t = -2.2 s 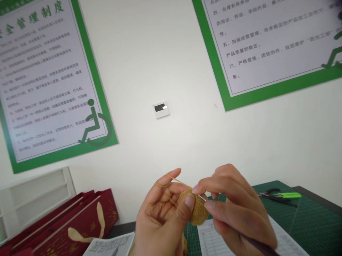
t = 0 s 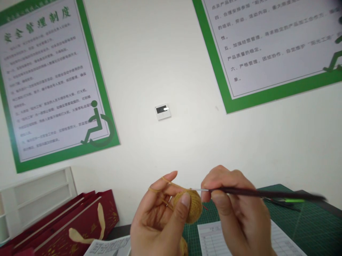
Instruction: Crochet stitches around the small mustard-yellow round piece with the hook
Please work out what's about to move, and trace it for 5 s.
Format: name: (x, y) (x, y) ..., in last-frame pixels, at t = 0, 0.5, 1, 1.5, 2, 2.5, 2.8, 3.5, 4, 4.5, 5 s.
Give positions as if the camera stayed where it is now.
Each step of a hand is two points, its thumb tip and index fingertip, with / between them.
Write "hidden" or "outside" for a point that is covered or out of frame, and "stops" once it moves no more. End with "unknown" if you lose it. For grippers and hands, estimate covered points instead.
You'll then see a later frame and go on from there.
crochet hook with dark maroon handle: (250, 193) (232, 220) (245, 220) (216, 174) (218, 185) (220, 175) (219, 173) (254, 216) (238, 216) (239, 178) (232, 197)
small mustard-yellow round crochet piece: (191, 206) (192, 212) (187, 206) (188, 211) (198, 211) (198, 212) (199, 215) (200, 218) (198, 218) (198, 212) (196, 209)
left hand: (191, 192)/(173, 174) (191, 196)/(174, 170) (186, 192)/(167, 171) (188, 195)/(173, 175) (195, 198)/(178, 173) (195, 195)/(175, 172) (196, 197)/(179, 173) (196, 197)/(180, 173) (195, 200)/(177, 171) (195, 195)/(178, 171) (195, 195)/(178, 172)
right hand: (213, 192)/(207, 195) (202, 206)/(197, 207) (213, 210)/(202, 216) (213, 173)/(204, 185) (204, 192)/(200, 191) (216, 179)/(206, 182) (219, 175)/(208, 182) (221, 213)/(212, 204) (206, 209)/(204, 206) (223, 179)/(213, 187) (199, 192)/(201, 196)

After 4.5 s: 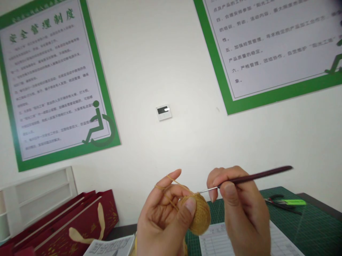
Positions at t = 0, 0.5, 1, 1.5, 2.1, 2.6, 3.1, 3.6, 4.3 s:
crochet hook with dark maroon handle: (240, 180) (233, 199) (230, 178) (223, 176) (256, 214) (248, 185) (238, 238) (242, 218) (212, 173)
small mustard-yellow round crochet piece: (198, 214) (196, 211) (200, 228) (197, 212) (199, 217) (200, 219) (202, 221) (200, 222) (197, 213)
left hand: (195, 196)/(178, 172) (196, 196)/(179, 173) (195, 207)/(190, 180) (196, 198)/(186, 181) (196, 200)/(186, 182) (196, 200)/(187, 182) (197, 203)/(186, 183) (199, 204)/(186, 178) (197, 198)/(184, 177)
right hand: (223, 180)/(214, 188) (200, 194)/(201, 197) (226, 175)/(217, 187) (214, 179)/(206, 184) (218, 209)/(209, 205) (229, 194)/(220, 193) (222, 227)/(208, 220) (212, 210)/(207, 205) (210, 169)/(209, 190)

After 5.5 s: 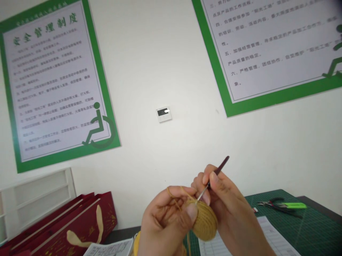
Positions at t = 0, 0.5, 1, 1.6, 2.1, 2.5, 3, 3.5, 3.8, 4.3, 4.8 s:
crochet hook with dark maroon handle: (213, 178) (219, 176) (250, 192) (228, 237) (222, 221) (235, 180) (206, 181) (204, 185) (208, 189) (216, 191) (224, 193)
small mustard-yellow round crochet piece: (203, 220) (198, 217) (198, 218) (199, 223) (193, 209) (197, 216) (196, 217) (194, 217) (196, 219) (200, 218) (197, 230)
left hand: (199, 206)/(193, 196) (195, 199)/(179, 172) (194, 200)/(181, 174) (195, 204)/(181, 173) (193, 198)/(173, 170) (195, 200)/(175, 170) (192, 202)/(172, 165) (188, 203)/(163, 164) (191, 205)/(159, 163) (196, 204)/(155, 164) (196, 219)/(179, 164)
right hand: (212, 173)/(207, 191) (215, 177)/(207, 184) (223, 199)/(215, 200) (206, 222)/(201, 216) (199, 206)/(196, 205) (223, 181)/(212, 192) (199, 176)/(205, 200) (200, 177)/(199, 196) (202, 183)/(205, 198) (202, 197)/(200, 200) (218, 196)/(207, 199)

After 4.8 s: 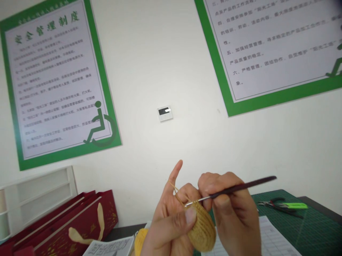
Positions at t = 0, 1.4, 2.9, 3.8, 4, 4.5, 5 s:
crochet hook with dark maroon handle: (229, 191) (248, 184) (245, 223) (251, 197) (247, 197) (210, 212) (215, 175)
small mustard-yellow round crochet piece: (201, 228) (200, 214) (207, 222) (206, 210) (204, 208) (197, 199) (202, 213)
left hand: (201, 217)/(182, 163) (197, 198)/(175, 166) (204, 205)/(182, 168) (199, 192)/(181, 168) (201, 195)/(180, 169) (199, 192)/(176, 171) (201, 197)/(183, 173)
right hand: (223, 194)/(212, 197) (228, 186)/(220, 191) (220, 209)/(212, 209) (212, 195)/(204, 198) (211, 195)/(205, 196) (203, 200)/(201, 204) (211, 171)/(210, 192)

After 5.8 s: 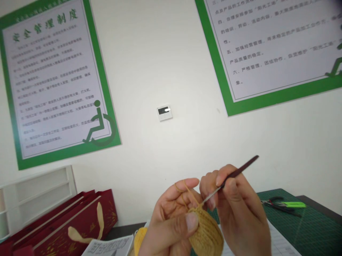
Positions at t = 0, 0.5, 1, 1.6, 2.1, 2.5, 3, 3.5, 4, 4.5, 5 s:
crochet hook with dark maroon handle: (229, 180) (225, 177) (251, 188) (247, 232) (235, 222) (259, 216) (214, 183) (255, 214) (217, 180) (223, 175) (246, 185)
small mustard-yellow round crochet piece: (206, 233) (201, 217) (200, 219) (201, 222) (199, 220) (195, 209) (198, 216) (209, 225) (206, 226) (199, 211) (198, 211)
left hand: (200, 217)/(195, 183) (202, 206)/(190, 182) (201, 204)/(189, 183) (201, 204)/(187, 181) (201, 205)/(185, 179) (196, 195)/(179, 174) (199, 200)/(187, 183) (206, 207)/(199, 181) (204, 210)/(196, 205) (198, 199)/(181, 175) (198, 200)/(181, 178)
right hand: (229, 179)/(219, 190) (219, 181)/(210, 188) (226, 192)/(218, 195) (219, 223)/(217, 212) (209, 213)/(206, 214) (220, 204)/(213, 203) (205, 180)/(205, 191) (221, 209)/(213, 206) (216, 174)/(211, 193) (219, 178)/(210, 185) (224, 187)/(217, 190)

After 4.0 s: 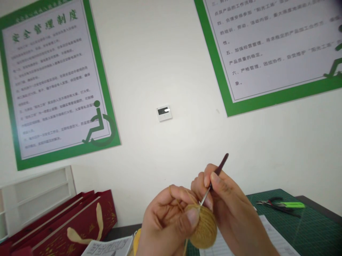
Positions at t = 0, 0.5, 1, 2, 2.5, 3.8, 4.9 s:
crochet hook with dark maroon handle: (214, 180) (220, 176) (241, 186) (224, 228) (233, 181) (212, 180) (200, 174)
small mustard-yellow round crochet piece: (202, 226) (196, 211) (195, 211) (191, 217) (192, 215) (205, 233) (198, 207)
left hand: (200, 210)/(192, 205) (194, 199)/(179, 176) (195, 200)/(178, 179) (194, 202)/(172, 171) (194, 202)/(170, 172) (206, 223)/(185, 169) (190, 187)/(184, 175)
right hand: (213, 174)/(208, 193) (215, 178)/(207, 185) (220, 187)/(213, 190) (200, 205)/(199, 212) (219, 184)/(209, 190) (212, 173)/(206, 192) (190, 177)/(189, 185)

